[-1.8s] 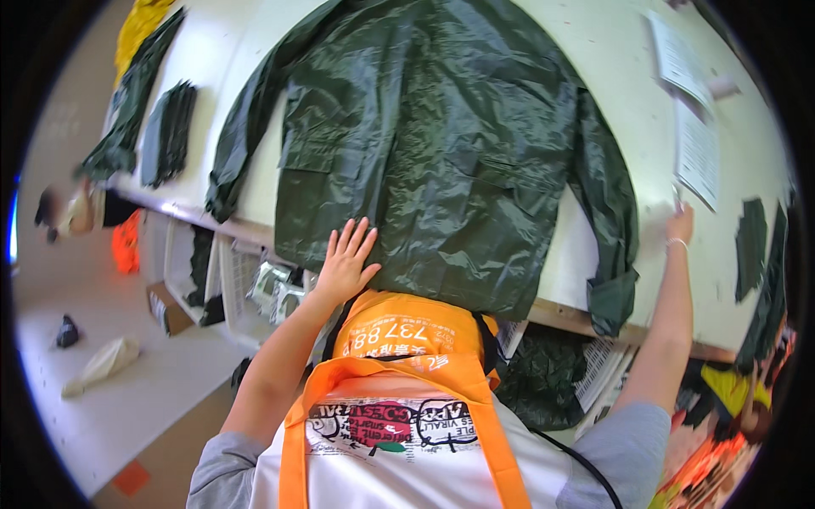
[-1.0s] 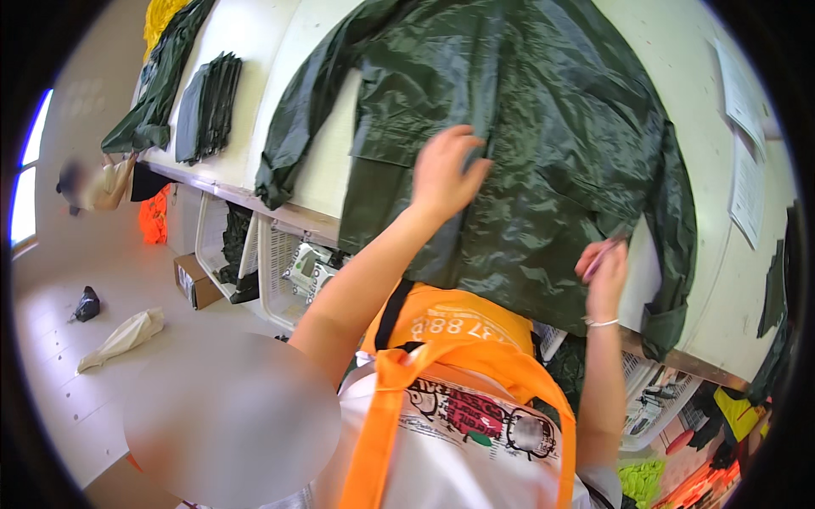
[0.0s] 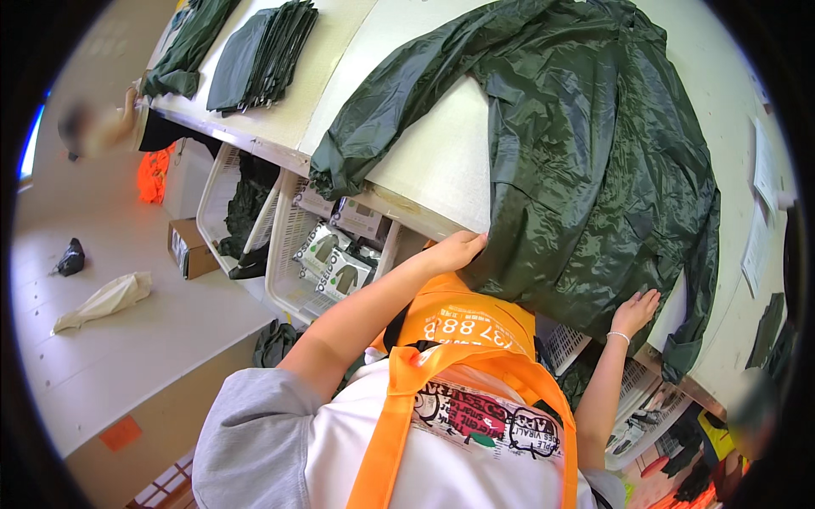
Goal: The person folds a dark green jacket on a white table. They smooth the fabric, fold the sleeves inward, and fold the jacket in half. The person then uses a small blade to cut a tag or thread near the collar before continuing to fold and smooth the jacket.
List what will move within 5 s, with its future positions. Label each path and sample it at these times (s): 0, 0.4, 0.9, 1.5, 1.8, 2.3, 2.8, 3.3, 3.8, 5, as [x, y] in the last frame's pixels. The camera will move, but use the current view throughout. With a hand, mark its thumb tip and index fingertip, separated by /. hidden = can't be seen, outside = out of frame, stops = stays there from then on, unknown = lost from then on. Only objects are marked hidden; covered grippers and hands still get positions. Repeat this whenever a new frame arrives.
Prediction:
dark green jacket: [586, 165] [569, 178] [576, 187] [572, 182] [578, 181] [573, 185] [572, 182] [579, 169] stops
small thread snips: [643, 291] [655, 282] [631, 258] [593, 225] [569, 206] [585, 208] [577, 199] [599, 202] [525, 197] [448, 147]
left hand: [484, 238]/[483, 243] [410, 200]/[408, 210] [479, 189]/[488, 153] [504, 131]/[489, 129] [509, 127]/[500, 120] [562, 201]/[569, 192] [564, 185]/[563, 181] [541, 220]/[530, 219] [355, 172]/[348, 182] [382, 155]/[383, 122]
right hand: [640, 294]/[654, 289] [652, 287]/[667, 280] [659, 285]/[674, 276] [620, 232]/[623, 228] [560, 208]/[569, 216] [571, 204]/[569, 211] [575, 203]/[583, 205] [584, 197]/[599, 187] [518, 197]/[522, 189] [428, 160]/[426, 154]

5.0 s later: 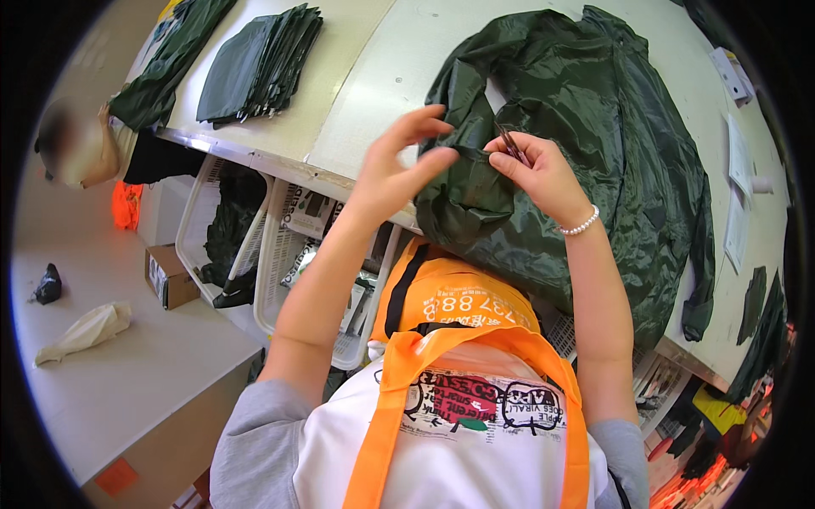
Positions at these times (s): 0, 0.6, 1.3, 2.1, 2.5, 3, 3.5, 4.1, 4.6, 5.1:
dark green jacket: [592, 172] [602, 166] [605, 166] [606, 169] [603, 164] [599, 167] [601, 168] [600, 191] [603, 188] [593, 168]
small thread snips: [512, 145] [541, 159] [553, 140] [560, 177] [606, 186] [569, 212] [517, 213] [608, 277] [644, 243] [669, 217]
left hand: [442, 150]/[437, 118] [463, 133]/[477, 141] [503, 209]/[487, 164] [476, 112]/[460, 103] [422, 116]/[404, 107] [487, 195]/[481, 190] [489, 209]/[482, 209] [378, 235]/[367, 151] [478, 193]/[475, 155] [577, 184]/[594, 154]
right hand: [490, 158]/[484, 152] [511, 181]/[517, 160] [525, 120]/[546, 145] [496, 190]/[542, 183] [570, 187]/[589, 198] [553, 222]/[572, 204] [518, 227]/[529, 213] [608, 283]/[611, 272] [602, 285]/[610, 269] [667, 218]/[668, 218]

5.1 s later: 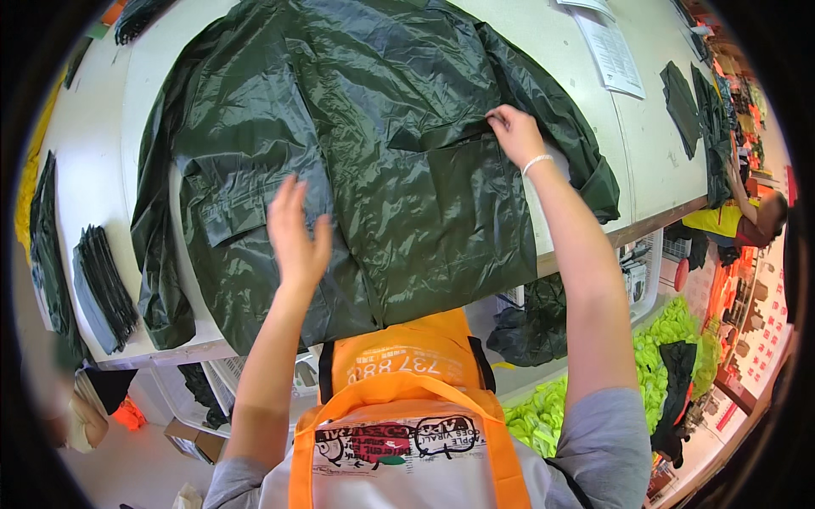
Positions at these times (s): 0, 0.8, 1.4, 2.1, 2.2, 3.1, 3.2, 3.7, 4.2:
dark green jacket: [350, 159] [360, 158] [427, 150] [422, 172] [418, 176] [420, 183] stops
small thread snips: [490, 117] [488, 89] [541, 125] [611, 188] [608, 183] [606, 194] [608, 194] [630, 190] [620, 198]
left hand: [321, 218]/[304, 183] [413, 169]/[340, 131] [524, 198]/[518, 157] [572, 135]/[569, 182] [573, 189]/[567, 195] [578, 197]/[569, 191] [579, 196]/[568, 192] [585, 182]/[579, 184] [577, 182]/[569, 189]
right hand: [489, 121]/[491, 119] [470, 96]/[476, 100] [599, 176]/[596, 172] [592, 194]/[586, 189] [591, 192]/[585, 191] [589, 191]/[594, 187] [594, 184]/[600, 183] [611, 184]/[612, 178] [601, 192]/[607, 191]

